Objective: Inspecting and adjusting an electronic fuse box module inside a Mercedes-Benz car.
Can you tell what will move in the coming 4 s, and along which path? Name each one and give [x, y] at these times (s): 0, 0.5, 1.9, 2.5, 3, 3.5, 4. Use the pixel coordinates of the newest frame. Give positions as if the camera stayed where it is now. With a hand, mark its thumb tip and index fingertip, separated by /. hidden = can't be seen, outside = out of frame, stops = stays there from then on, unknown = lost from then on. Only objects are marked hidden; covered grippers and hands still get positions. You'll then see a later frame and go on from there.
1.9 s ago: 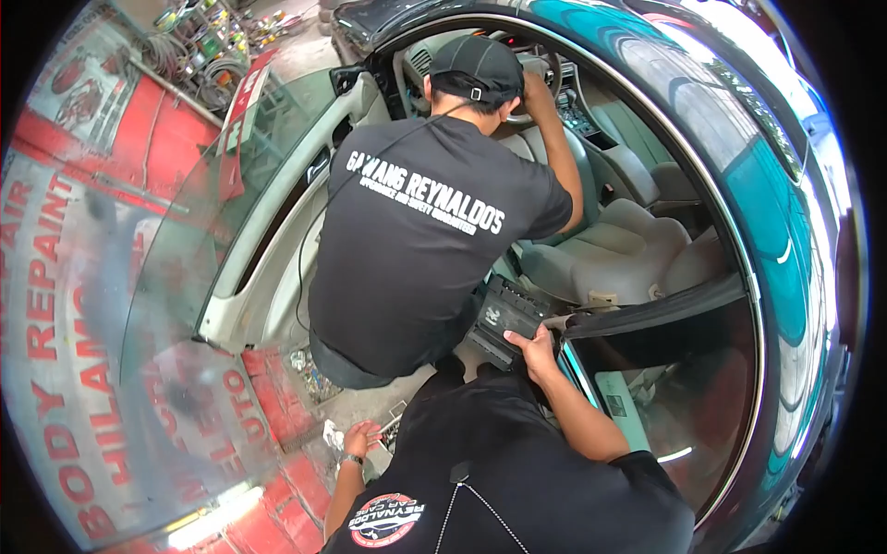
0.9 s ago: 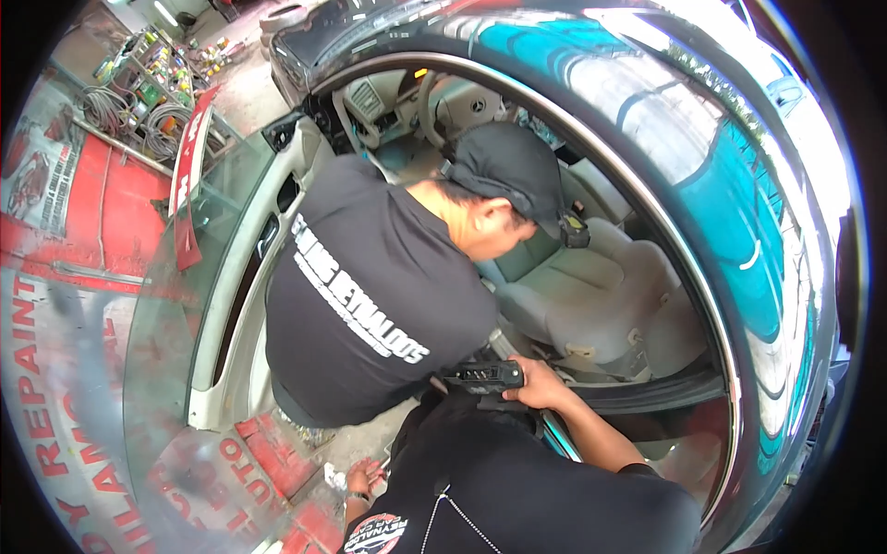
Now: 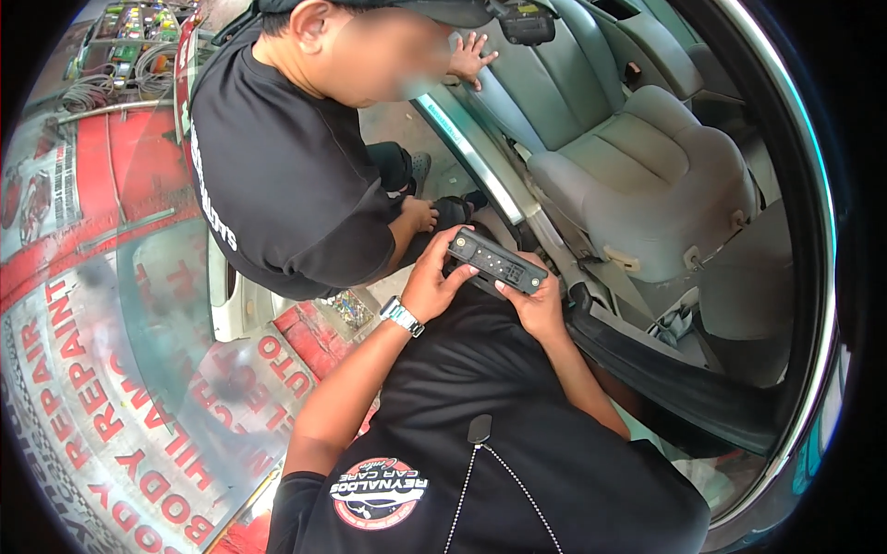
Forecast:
left hand: [473, 271]/[467, 231] [460, 274]/[464, 236] [478, 290]/[472, 271] [442, 217]/[450, 213] [413, 189]/[435, 193] [432, 218]/[447, 219] [418, 228]/[433, 229]
right hand: [497, 284]/[504, 259] [494, 282]/[505, 260] [508, 269]/[526, 225] [532, 259]/[541, 230] [506, 265]/[543, 212] [477, 234]/[502, 203] [476, 228]/[493, 214]

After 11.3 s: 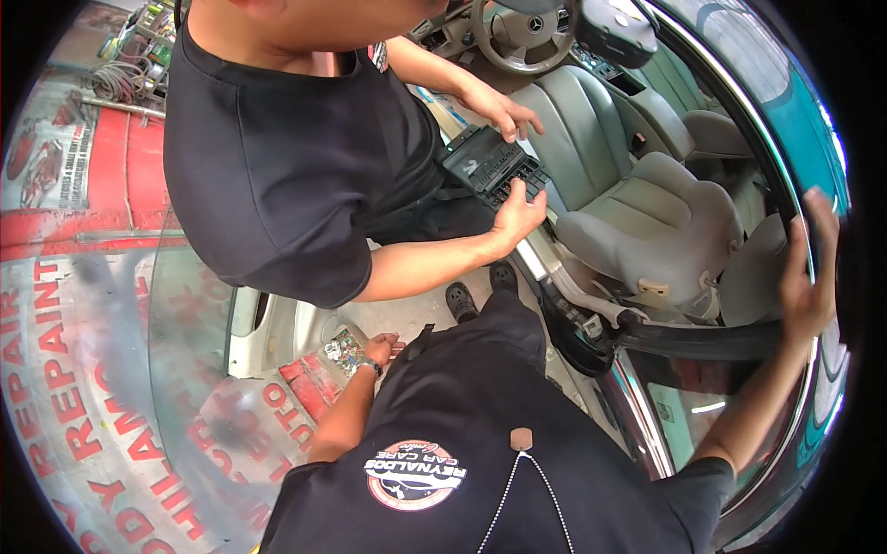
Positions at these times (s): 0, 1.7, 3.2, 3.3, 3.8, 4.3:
black electronic fuse box module: [495, 168] [472, 186] [466, 194] [467, 194] [467, 198] [477, 211]
left hand: [396, 336]/[398, 337] [434, 415]/[439, 411] stops
right hand: [803, 219]/[810, 196] [516, 168]/[501, 181] [510, 171]/[497, 191] [510, 171]/[497, 192] [511, 174]/[497, 191] [511, 177]/[506, 197]

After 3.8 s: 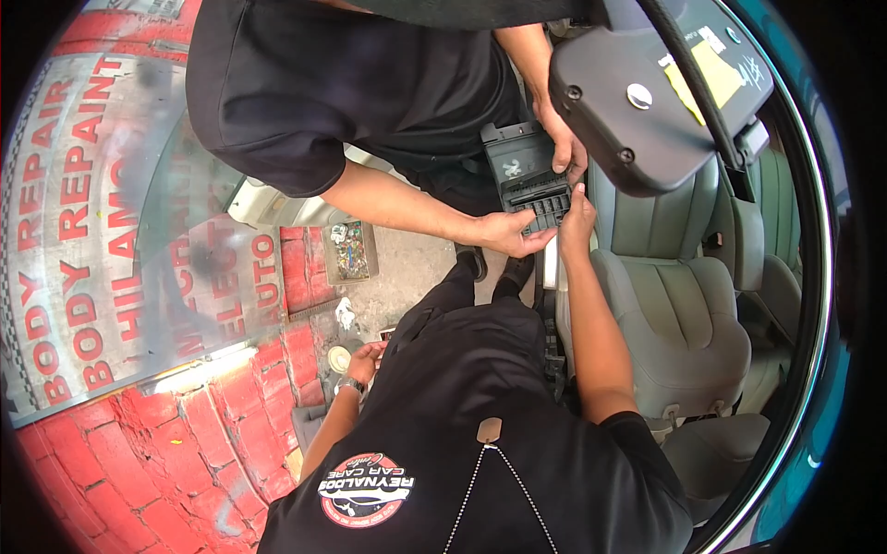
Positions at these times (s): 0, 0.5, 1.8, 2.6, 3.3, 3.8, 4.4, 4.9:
black electronic fuse box module: [528, 177] [528, 196] [527, 173] [527, 165] [531, 161] [539, 169] [553, 173] [558, 173]
left hand: [377, 346]/[386, 347] [382, 345]/[388, 344] [394, 324]/[396, 318] [347, 293]/[346, 298] [171, 116]/[166, 106] [182, 88]/[193, 87] [210, 74]/[216, 96] [213, 74]/[220, 94]
right hand: [581, 186]/[558, 191] [577, 189]/[562, 202] [574, 180]/[558, 194] [570, 178]/[556, 181] [572, 174]/[561, 179] [576, 176]/[565, 184] [589, 179]/[575, 183] [595, 182]/[581, 186]

